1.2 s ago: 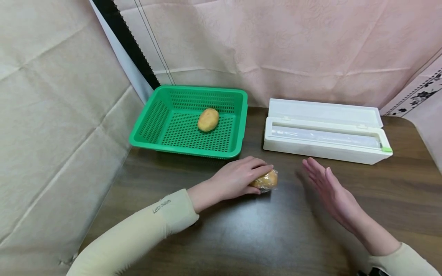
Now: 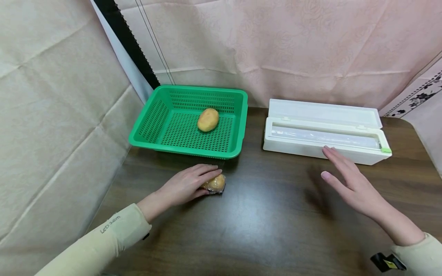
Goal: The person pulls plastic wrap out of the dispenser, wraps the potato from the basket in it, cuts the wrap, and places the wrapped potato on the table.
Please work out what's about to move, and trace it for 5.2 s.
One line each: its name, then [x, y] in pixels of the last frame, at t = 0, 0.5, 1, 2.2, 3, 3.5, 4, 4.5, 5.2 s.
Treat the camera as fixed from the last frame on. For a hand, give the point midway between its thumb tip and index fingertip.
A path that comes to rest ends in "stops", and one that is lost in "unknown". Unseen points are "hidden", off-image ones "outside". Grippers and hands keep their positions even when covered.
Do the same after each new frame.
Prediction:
left hand: [214, 183] [215, 184] [233, 171] [269, 147] [291, 138] [288, 140] stops
right hand: [322, 163] [324, 166] [326, 172] [345, 163] [355, 148] [356, 150] stops

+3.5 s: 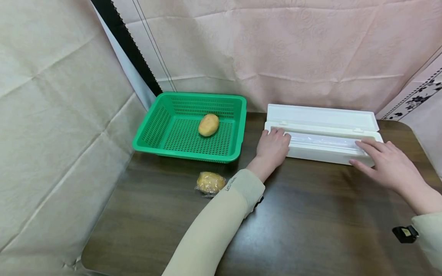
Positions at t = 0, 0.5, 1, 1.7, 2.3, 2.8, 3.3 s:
clear plastic wrap sheet: hidden hidden hidden hidden [322, 146] [324, 141] [326, 133]
left hand: [286, 143] [284, 144] [284, 143] [284, 142] [284, 142] [283, 138] [283, 130]
right hand: [353, 152] [354, 155] [354, 155] [355, 152] [359, 149] [362, 143] [364, 133]

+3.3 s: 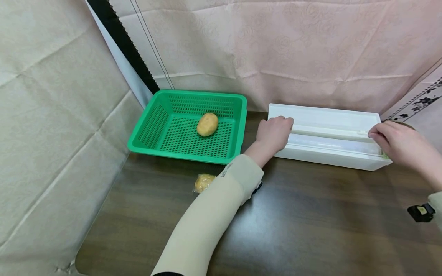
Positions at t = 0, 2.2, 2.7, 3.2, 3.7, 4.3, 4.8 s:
clear plastic wrap sheet: [330, 135] [358, 122] [359, 163] [339, 193] [327, 194] [325, 197] [322, 195]
left hand: [286, 131] [317, 108] [308, 171] [292, 216] [276, 222] [280, 218] [282, 215]

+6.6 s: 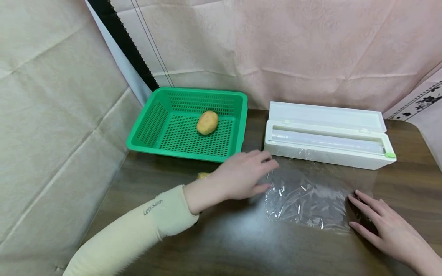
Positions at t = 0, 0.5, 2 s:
left hand: [272, 177] [234, 129] [209, 113]

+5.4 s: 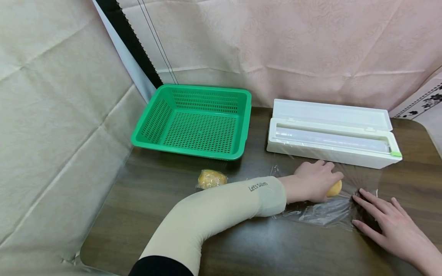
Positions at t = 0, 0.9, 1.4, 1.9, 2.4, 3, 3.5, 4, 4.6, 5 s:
large oval yellow potato: [329, 186] [326, 182] [322, 178] stops
clear plastic wrap sheet: [325, 202] [326, 200] [325, 197] [324, 195] [324, 195] [324, 195] [325, 190] [327, 183] [327, 176] [326, 177]
left hand: [334, 190] [331, 186] [316, 185] [290, 213] [283, 214] [280, 211] [279, 200] [279, 182] [282, 158] [282, 157]
right hand: [351, 210] [356, 209] [359, 209] [357, 211] [351, 227] [353, 227] [361, 219] [367, 198] [363, 176] [357, 174]

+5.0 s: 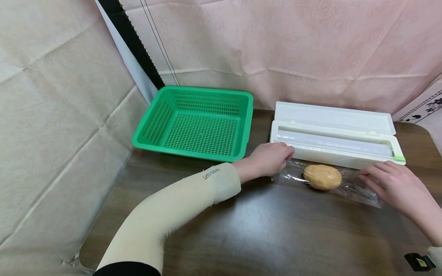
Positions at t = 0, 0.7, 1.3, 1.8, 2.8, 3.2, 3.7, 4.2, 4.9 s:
large oval yellow potato: [323, 177] [323, 177] [324, 177] [324, 176] [323, 172] [323, 170] [325, 172] [326, 171] [327, 167]
clear plastic wrap sheet: [328, 180] [329, 179] [333, 181] [335, 180] [328, 173] [327, 172] [330, 174] [331, 173] [330, 169]
left hand: [283, 160] [284, 157] [315, 180] [316, 178] [316, 175] [318, 173] [320, 173] [322, 171] [324, 167]
right hand: [360, 178] [355, 178] [353, 178] [367, 176] [328, 175] [329, 172] [331, 175] [332, 176] [333, 171]

